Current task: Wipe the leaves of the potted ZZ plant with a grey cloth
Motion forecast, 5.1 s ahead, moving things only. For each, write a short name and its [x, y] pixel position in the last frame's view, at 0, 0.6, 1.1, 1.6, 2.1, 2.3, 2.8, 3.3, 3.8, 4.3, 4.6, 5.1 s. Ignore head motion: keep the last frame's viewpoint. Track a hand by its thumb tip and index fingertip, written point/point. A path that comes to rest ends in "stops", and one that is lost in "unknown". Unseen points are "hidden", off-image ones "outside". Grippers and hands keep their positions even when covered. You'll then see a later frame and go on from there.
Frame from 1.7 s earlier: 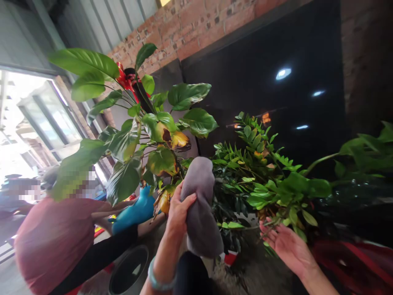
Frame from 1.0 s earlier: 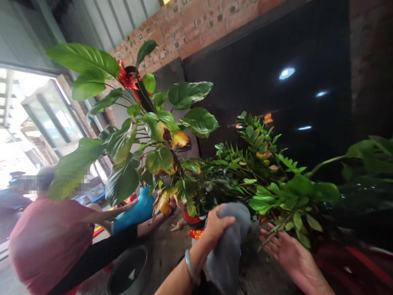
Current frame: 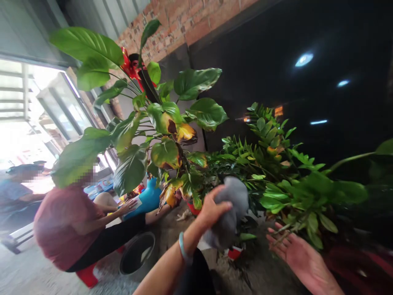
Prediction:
grey cloth: [227, 213] [212, 239] [210, 219] [219, 195] [228, 172] [236, 219] [242, 222] [236, 201] [228, 201] [209, 198] [201, 220] [210, 257]
left hand: [230, 205]/[226, 189] [211, 209]/[206, 204] [210, 204]/[205, 201] unknown

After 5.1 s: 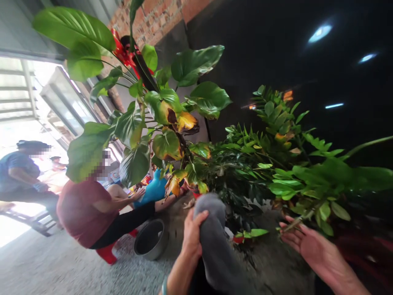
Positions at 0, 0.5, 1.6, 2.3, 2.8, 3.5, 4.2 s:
grey cloth: [216, 242] [228, 240] [242, 213] [238, 185] [236, 187] [210, 194] [234, 246]
left hand: [210, 211]/[204, 208] [223, 213]/[218, 216] [246, 193]/[243, 188] [238, 171]/[235, 165] [235, 182]/[232, 174] [210, 181]/[205, 181] [232, 224]/[228, 224]

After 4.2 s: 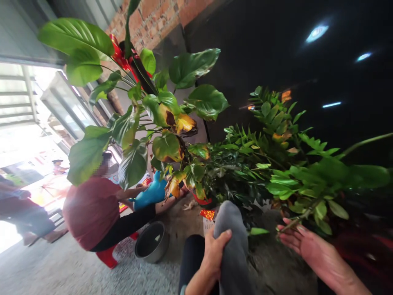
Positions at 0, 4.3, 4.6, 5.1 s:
grey cloth: [233, 246] [249, 240] [248, 232] [233, 232]
left hand: [231, 225]/[227, 224] [227, 232]/[234, 228] [236, 229]/[238, 226] [223, 224]/[223, 218]
right hand: [294, 228]/[283, 221] [251, 218]/[250, 220] [243, 225]/[247, 227] [368, 198]/[358, 205]

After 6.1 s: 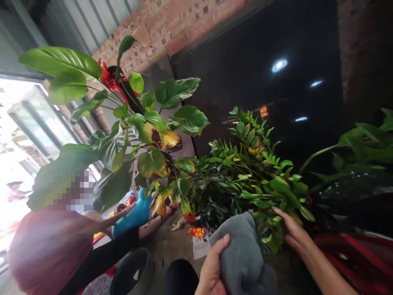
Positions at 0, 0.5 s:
grey cloth: [241, 254] [233, 241]
left hand: [225, 231]/[233, 235] [218, 219]/[224, 222]

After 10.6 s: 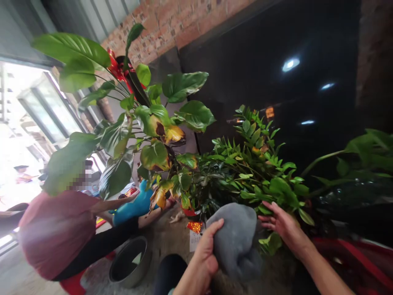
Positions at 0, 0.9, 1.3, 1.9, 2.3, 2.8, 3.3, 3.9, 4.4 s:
grey cloth: [236, 239] [232, 235] [217, 210] [236, 252] [196, 212] [193, 208] [193, 209] [214, 209] [219, 198]
left hand: [220, 213]/[225, 216] [217, 217]/[222, 217] [207, 205]/[212, 206] [223, 235]/[221, 228] [188, 212]/[190, 210] [187, 209]/[188, 206] [187, 209]/[188, 207] [208, 204]/[207, 203] [218, 194]/[215, 193]

